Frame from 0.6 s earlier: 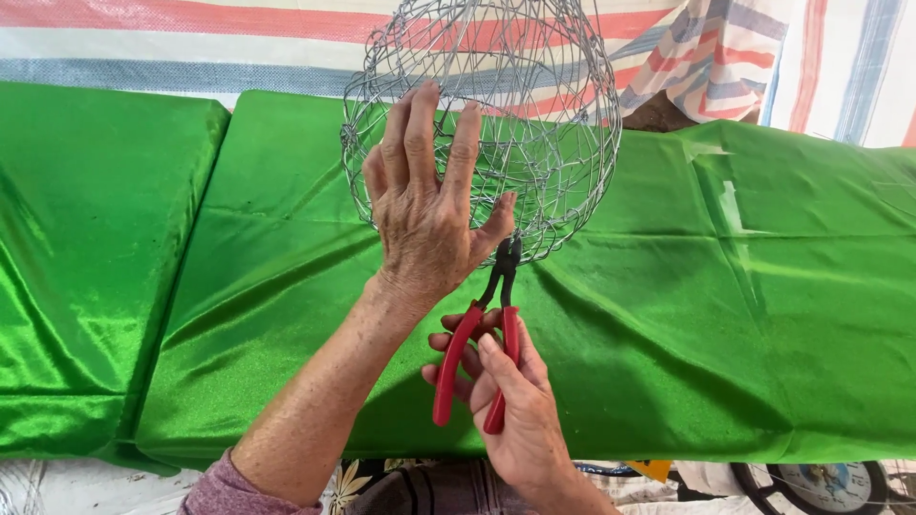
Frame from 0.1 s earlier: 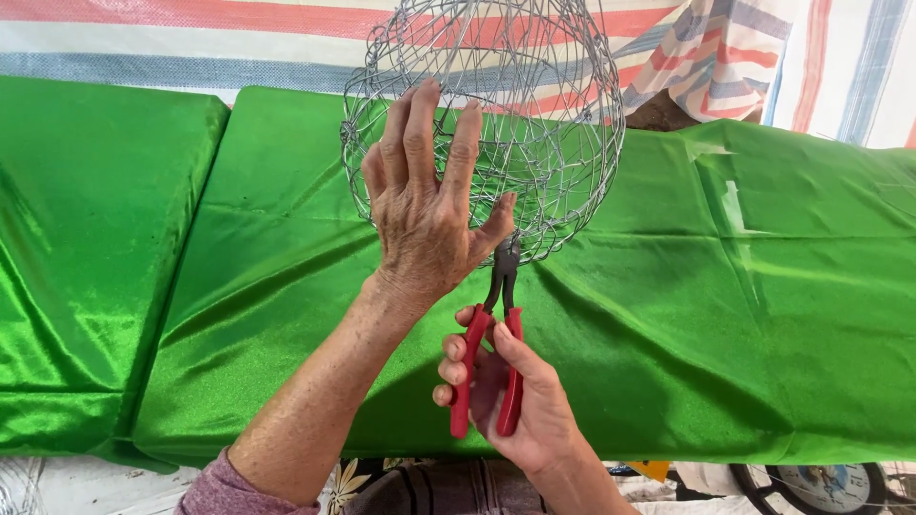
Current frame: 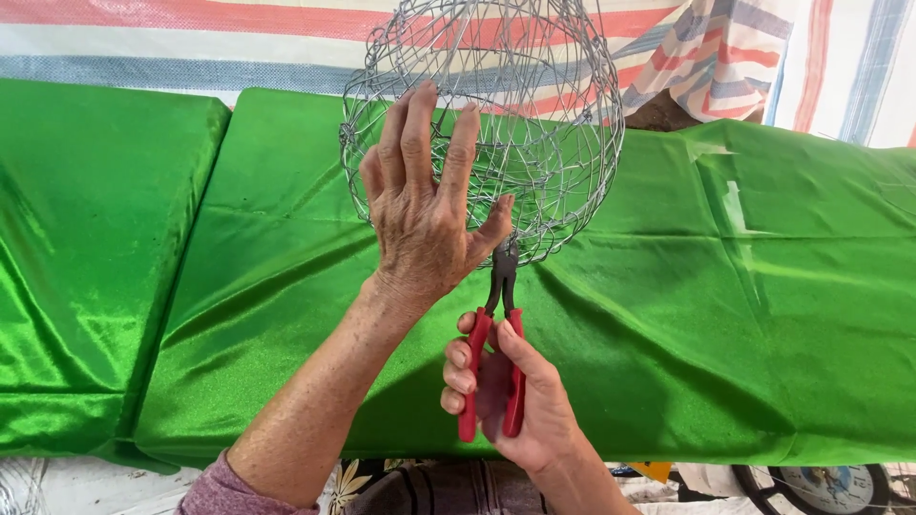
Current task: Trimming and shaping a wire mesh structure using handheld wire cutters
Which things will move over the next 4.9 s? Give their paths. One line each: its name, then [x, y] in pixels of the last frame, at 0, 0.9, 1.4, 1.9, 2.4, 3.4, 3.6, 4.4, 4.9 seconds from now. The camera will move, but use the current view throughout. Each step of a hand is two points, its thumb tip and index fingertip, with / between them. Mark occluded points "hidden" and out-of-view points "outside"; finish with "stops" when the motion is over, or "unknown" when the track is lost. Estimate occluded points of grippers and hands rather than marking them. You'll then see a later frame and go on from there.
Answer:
red-handled wire cutters: [498, 330] [504, 330] [509, 327] [504, 355] [480, 363] [493, 354] [500, 348] [504, 344] [506, 337]
left hand: [509, 186]/[472, 112] [502, 183]/[469, 114] [466, 260]/[438, 223] [478, 368]/[481, 325] [482, 395]/[497, 364] [481, 393]/[507, 394] [482, 381]/[502, 393] [476, 379]/[502, 393] [475, 362]/[498, 385]
right hand: [498, 324]/[465, 328] [498, 331]/[465, 334] [512, 339]/[503, 322] [526, 372]/[506, 347] [480, 418]/[470, 358] [553, 35]/outside stops

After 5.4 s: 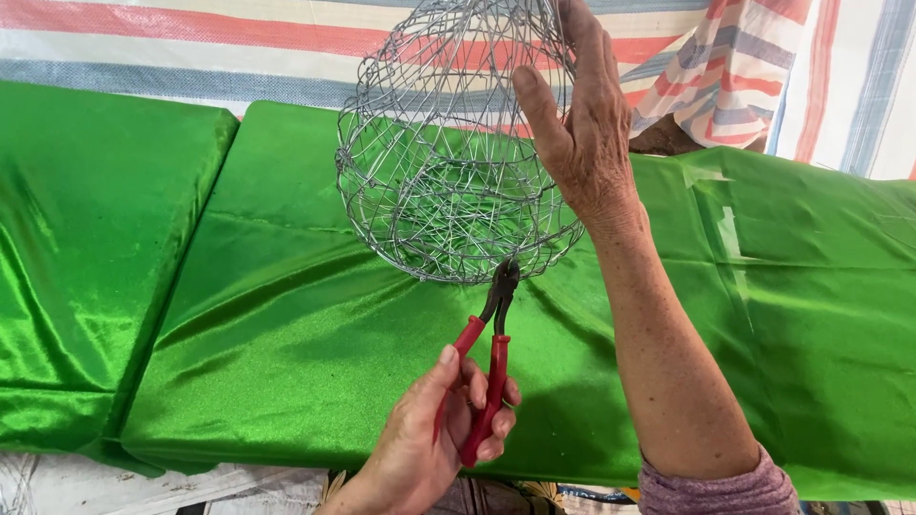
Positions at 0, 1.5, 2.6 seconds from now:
left hand: [451, 351]/[473, 402] [478, 365]/[485, 416] [461, 359]/[461, 414]

